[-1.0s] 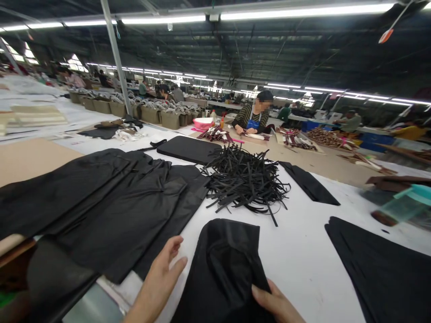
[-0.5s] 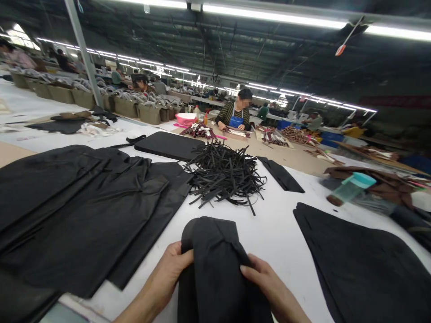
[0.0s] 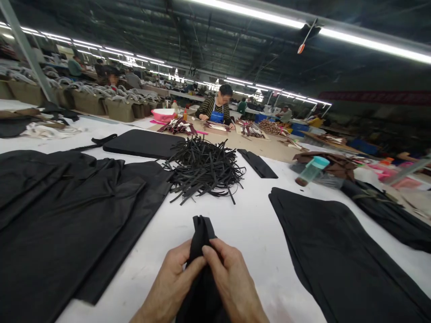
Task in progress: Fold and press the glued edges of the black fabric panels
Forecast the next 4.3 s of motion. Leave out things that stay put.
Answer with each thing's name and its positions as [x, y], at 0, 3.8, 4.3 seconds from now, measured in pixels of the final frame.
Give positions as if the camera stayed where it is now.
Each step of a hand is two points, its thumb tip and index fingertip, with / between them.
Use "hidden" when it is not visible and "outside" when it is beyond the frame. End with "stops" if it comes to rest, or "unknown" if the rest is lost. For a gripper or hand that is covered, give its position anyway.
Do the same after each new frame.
black fabric panel with glued slit: [202, 274] [215, 301] [198, 274]
left hand: [208, 255]/[214, 248] [168, 253]/[173, 243] [171, 256]/[167, 262]

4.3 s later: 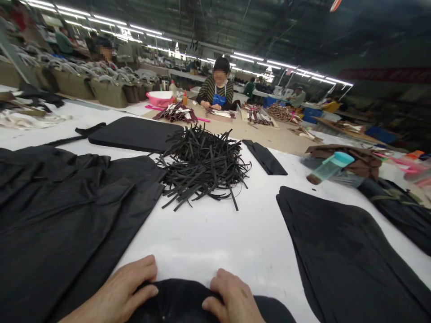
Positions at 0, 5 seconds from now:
left hand: [156, 285]/[150, 293] [143, 261]/[154, 268]

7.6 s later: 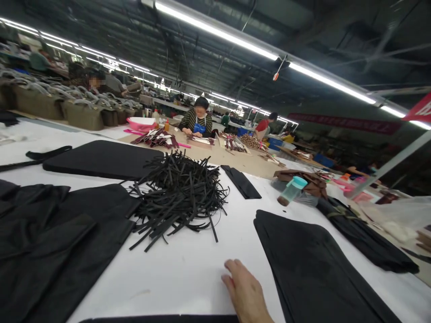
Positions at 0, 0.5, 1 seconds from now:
black fabric panel with glued slit: [168, 319] [168, 319] outside
narrow black strip: hidden [196, 231] [180, 290]
right hand: [233, 278]/[225, 274] [210, 235]/[208, 240] [218, 321]/outside

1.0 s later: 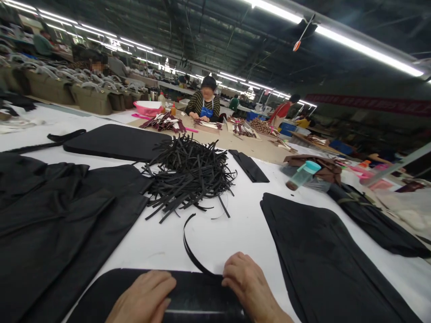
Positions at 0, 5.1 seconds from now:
black fabric panel with glued slit: [192, 301] outside
narrow black strip: [191, 253] [186, 318]
right hand: [224, 279]/[223, 285] [243, 317]/outside

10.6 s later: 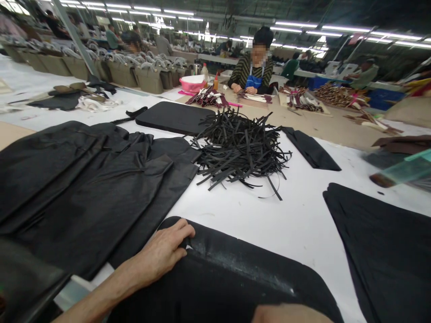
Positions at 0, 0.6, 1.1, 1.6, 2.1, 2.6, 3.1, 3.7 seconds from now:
black fabric panel with glued slit: [226, 283] [218, 286] [216, 288] [216, 288] [214, 289] [219, 291] [224, 289] [224, 289]
left hand: [179, 253]/[193, 244] [180, 251]/[189, 255] [180, 252]/[187, 256] [178, 252]/[188, 253] [178, 243]/[189, 252] [188, 241]/[195, 236] [188, 250]/[184, 260] [187, 237]/[183, 244]
right hand: outside [210, 250]/[192, 239] [210, 249]/[193, 238] [210, 249]/[192, 238] [213, 248]/[198, 239] [231, 252]/[221, 253] [292, 273]/[285, 272] [289, 275]/[294, 292]

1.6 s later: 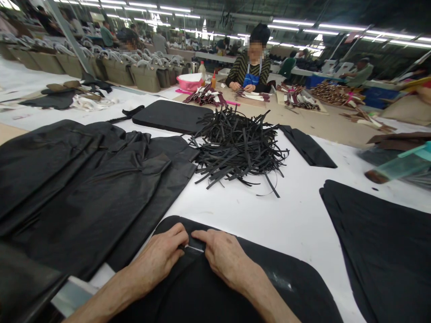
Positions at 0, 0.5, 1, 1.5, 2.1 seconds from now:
left hand: [177, 250]/[187, 251] [177, 242]/[187, 250] [187, 240]/[193, 234] [187, 248]/[183, 258] [186, 235]/[182, 242]
right hand: [209, 246]/[191, 236] [212, 246]/[197, 237] [229, 250]/[220, 251] [290, 269]/[283, 268] [287, 271]/[291, 287]

